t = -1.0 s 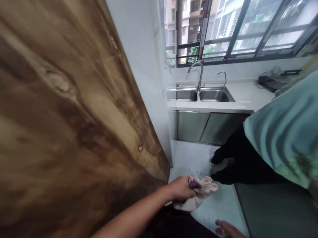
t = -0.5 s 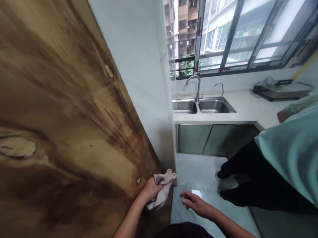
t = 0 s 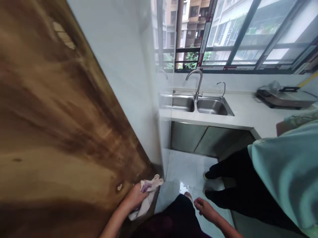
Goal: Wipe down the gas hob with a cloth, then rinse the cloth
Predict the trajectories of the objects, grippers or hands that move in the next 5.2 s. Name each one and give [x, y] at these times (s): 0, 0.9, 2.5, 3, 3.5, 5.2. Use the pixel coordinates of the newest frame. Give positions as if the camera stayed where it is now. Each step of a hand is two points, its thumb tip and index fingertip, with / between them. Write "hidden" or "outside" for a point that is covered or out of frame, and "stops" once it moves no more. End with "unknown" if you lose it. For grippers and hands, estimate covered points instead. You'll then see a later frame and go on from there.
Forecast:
pale pink cloth with purple patch: [147, 195] [200, 116] hidden hidden hidden [184, 87]
metal faucet lever: [201, 95] [201, 95] [201, 95] [201, 95] hidden [196, 83]
left hand: [148, 193]/[153, 187] [202, 110]/[198, 112] unknown
right hand: [191, 204]/[197, 207] [208, 113]/[196, 117] unknown

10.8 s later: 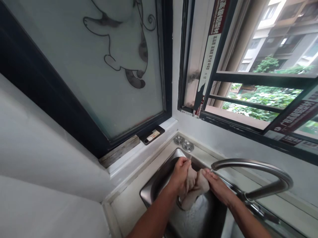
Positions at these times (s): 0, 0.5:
pale pink cloth with purple patch: [194, 187] [206, 183]
left hand: [191, 159]/[189, 164] [201, 188]/[200, 179]
right hand: [203, 170]/[200, 176] [206, 158]/[203, 164]

